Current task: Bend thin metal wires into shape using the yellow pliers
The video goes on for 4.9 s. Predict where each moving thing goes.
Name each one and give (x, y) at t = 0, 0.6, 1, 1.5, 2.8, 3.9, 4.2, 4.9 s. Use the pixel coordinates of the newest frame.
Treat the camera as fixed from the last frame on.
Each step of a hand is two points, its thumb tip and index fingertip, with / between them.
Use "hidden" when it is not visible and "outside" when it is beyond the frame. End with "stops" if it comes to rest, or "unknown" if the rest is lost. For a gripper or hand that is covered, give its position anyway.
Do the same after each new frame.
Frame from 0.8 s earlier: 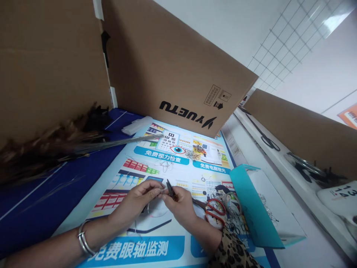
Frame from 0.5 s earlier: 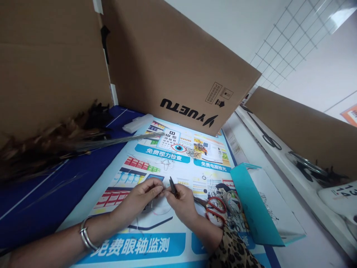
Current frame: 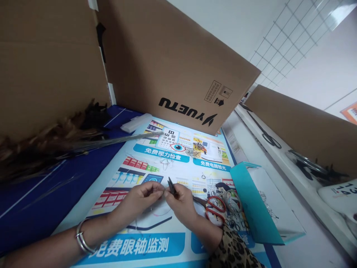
thin metal wire piece: (164, 191) (165, 185) (162, 187) (162, 187) (158, 185) (160, 187) stops
left hand: (163, 191)/(164, 191) (160, 187)/(161, 185) (162, 189)/(162, 188) (162, 187)/(163, 188) (157, 182)/(159, 182) (158, 187)/(161, 189) (159, 187)/(163, 188) (160, 187)/(163, 186)
right hand: (168, 193)/(166, 196) (173, 189)/(170, 185) (170, 195)/(174, 201) (172, 193)/(177, 199) (171, 195)/(174, 198) (172, 196)/(175, 198) (172, 197)/(175, 198) (170, 198)/(174, 202)

